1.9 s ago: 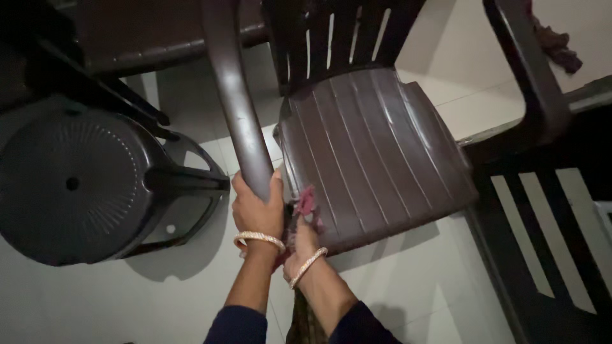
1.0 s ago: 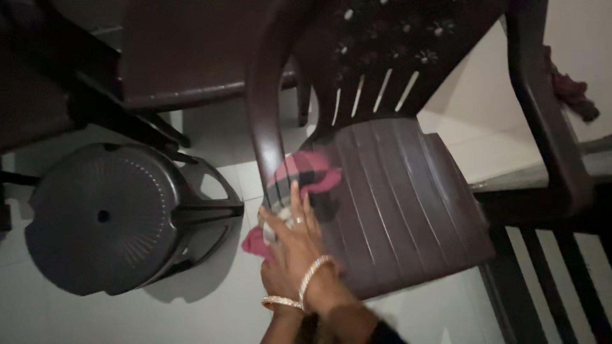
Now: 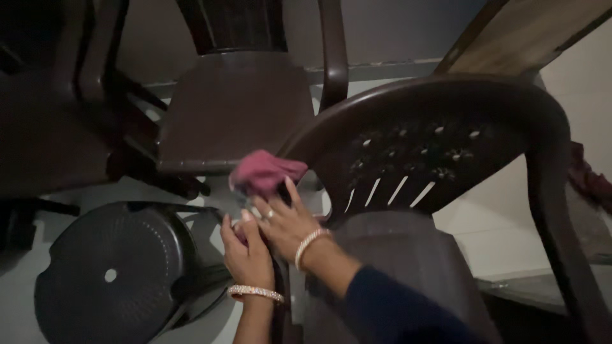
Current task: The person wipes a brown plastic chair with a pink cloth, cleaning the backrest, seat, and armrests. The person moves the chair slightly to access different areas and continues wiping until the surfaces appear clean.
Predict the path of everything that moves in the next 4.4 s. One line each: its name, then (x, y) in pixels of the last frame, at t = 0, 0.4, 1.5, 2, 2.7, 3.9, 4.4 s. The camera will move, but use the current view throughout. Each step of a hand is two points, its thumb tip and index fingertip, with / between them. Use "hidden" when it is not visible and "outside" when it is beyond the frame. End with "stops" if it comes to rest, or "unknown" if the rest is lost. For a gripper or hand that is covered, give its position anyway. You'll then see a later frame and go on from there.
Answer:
pink checked cloth: (265, 179) (324, 102) (462, 104) (518, 164) (349, 170) (396, 163) (363, 167)
brown plastic armchair with flower cutouts: (397, 212) (397, 201) (388, 203) (392, 203) (390, 198) (387, 204) (391, 199)
left hand: (248, 213)/(227, 214) (263, 191)/(254, 202) (246, 176)/(252, 200) (249, 173)/(255, 198) (245, 174)/(253, 196) (243, 178)/(259, 207) (246, 172)/(251, 194)
right hand: (267, 231)/(245, 209) (306, 147)/(300, 113) (471, 99)/(491, 88) (541, 154)/(558, 147) (313, 189)/(316, 170) (384, 181)/(390, 161) (332, 183)/(335, 167)

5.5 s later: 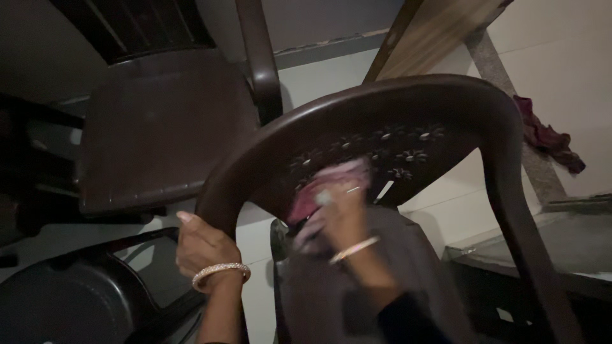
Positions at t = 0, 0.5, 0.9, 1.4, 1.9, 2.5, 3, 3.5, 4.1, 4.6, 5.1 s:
pink checked cloth: (327, 194) (349, 187) (328, 212) (327, 203) (406, 191) (307, 236) (373, 192) (315, 212) (382, 221) (284, 256) (378, 226)
brown plastic armchair with flower cutouts: (354, 208) (348, 212) (346, 213) (353, 215) (347, 220) (352, 215) (356, 221) (361, 216) (357, 207) (352, 207) (348, 207)
left hand: (181, 211)/(210, 235) (186, 213)/(208, 231) (187, 213)/(209, 229) (186, 216)/(212, 232) (188, 214)/(209, 228) (185, 212)/(210, 232) (188, 218)/(208, 229) (186, 217)/(202, 230) (181, 216)/(202, 231) (176, 215)/(185, 217) (178, 215)/(191, 220)
right hand: (329, 197)/(327, 189) (343, 192)/(344, 175) (345, 203)/(352, 195) (312, 212)/(314, 208) (417, 197)/(421, 190) (316, 236)/(318, 224) (355, 197)/(355, 184) (314, 243)/(298, 229) (384, 228)/(377, 214) (310, 263)/(286, 250) (396, 241)/(396, 225)

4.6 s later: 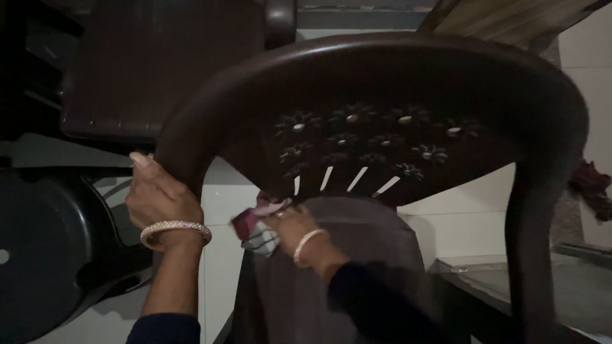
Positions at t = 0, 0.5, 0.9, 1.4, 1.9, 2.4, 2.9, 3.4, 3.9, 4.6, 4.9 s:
pink checked cloth: (259, 226) (366, 218) (363, 219) (285, 221) (389, 222) (352, 277) (597, 195) (518, 204) (516, 291) (565, 187) (530, 232)
brown plastic armchair with flower cutouts: (342, 194) (337, 193) (335, 194) (337, 193) (337, 194) (349, 205) (405, 260) (407, 258) (402, 248) (438, 255) (448, 247)
left hand: (136, 154)/(154, 159) (139, 155)/(160, 164) (135, 158)/(157, 163) (132, 159)/(164, 175) (133, 152)/(162, 163) (148, 155)/(145, 164) (468, 210)/(493, 167) (546, 150)/(546, 94) (550, 143)/(535, 89) (548, 112)/(509, 101) (554, 104)/(509, 99)
right hand: (285, 239)/(263, 220) (380, 238)/(386, 223) (354, 240)/(368, 220) (298, 238)/(299, 214) (388, 240)/(402, 224) (371, 280)/(363, 269) (533, 215)/outside (524, 221)/(586, 189) (500, 301)/(554, 284) (513, 188)/(611, 153) (510, 227)/(569, 204)

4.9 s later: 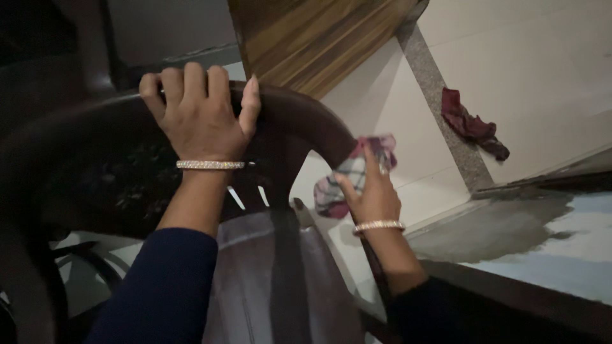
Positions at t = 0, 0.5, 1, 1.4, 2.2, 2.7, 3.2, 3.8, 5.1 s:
pink checked cloth: (352, 175) (361, 177) (352, 163) (386, 245) (392, 257) (347, 167) (340, 169) (401, 297) (394, 315)
brown plastic armchair with flower cutouts: (229, 215) (231, 217) (241, 219) (240, 218) (230, 223) (221, 238) (209, 229) (208, 240) (266, 244)
left hand: (244, 84)/(218, 92) (236, 84)/(215, 88) (241, 82)/(217, 82) (237, 79)/(216, 75) (237, 78)/(214, 74) (207, 83)/(189, 63) (220, 75)/(195, 72) (223, 72)/(195, 49) (407, 291)/(396, 269)
right hand: (336, 178)/(368, 141) (339, 176)/(365, 134) (335, 170)/(362, 123) (370, 244)/(400, 218) (365, 262)/(398, 232) (318, 178)/(361, 133) (322, 180)/(358, 146) (376, 309)/(416, 276) outside/(407, 324)

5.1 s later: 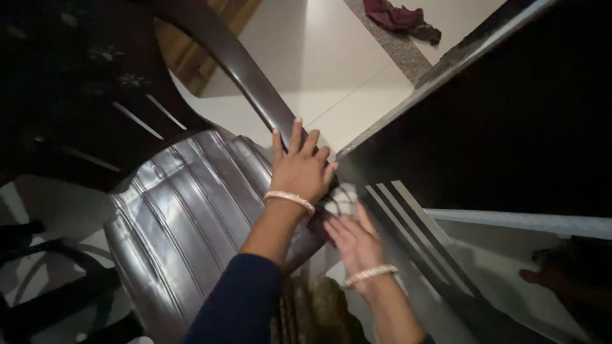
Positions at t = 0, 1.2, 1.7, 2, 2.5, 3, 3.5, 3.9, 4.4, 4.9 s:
pink checked cloth: (338, 201) hidden (367, 196) (351, 163) (316, 212) (282, 119) (266, 69) (284, 106) (219, 42) (244, 75)
brown plastic armchair with flower cutouts: (182, 153) (152, 164) (154, 165) (152, 160) (144, 150) (140, 148) (144, 138) (139, 130) (141, 138) (137, 130)
left hand: (333, 167)/(323, 152) (348, 163)/(336, 152) (354, 170)/(347, 155) (363, 166)/(346, 152) (323, 170)/(322, 148) (287, 124)/(295, 105) (262, 90)/(269, 66) (300, 127)/(294, 99) (239, 61)/(237, 37) (269, 77)/(274, 66)
right hand: (345, 223)/(355, 207) (330, 218)/(333, 201) (360, 225)/(376, 194) (343, 204)/(347, 178) (335, 223)/(336, 177) (322, 162)/(330, 154) (323, 137)/(323, 141) (310, 139)/(314, 143) (308, 138)/(311, 148) (311, 136)/(315, 145)

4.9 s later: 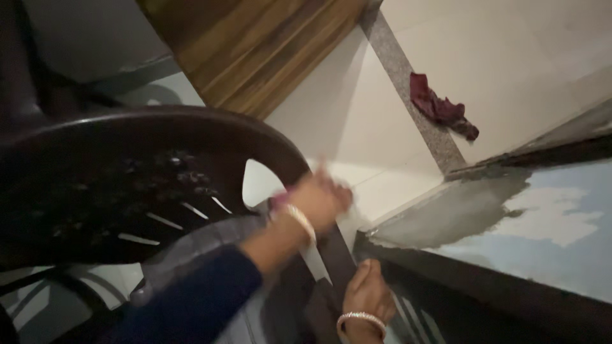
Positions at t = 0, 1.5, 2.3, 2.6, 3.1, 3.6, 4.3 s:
pink checked cloth: (311, 196) (301, 186) (221, 137) (258, 168) (311, 241) (310, 155) (265, 176)
brown plastic armchair with flower cutouts: (196, 229) (207, 231) (182, 239) (181, 238) (192, 232) (195, 238) (202, 241)
left hand: (335, 204)/(341, 191) (339, 203)/(344, 198) (265, 126)/(255, 96) (307, 152)/(302, 142) (369, 258)/(357, 246) (310, 183)/(320, 160) (282, 192)/(277, 193)
right hand: (365, 263)/(366, 268) (370, 260)/(385, 254) (358, 264)/(367, 259) (360, 260)/(368, 258) (371, 256)/(375, 250) (366, 254)/(374, 250) (354, 258)/(358, 251)

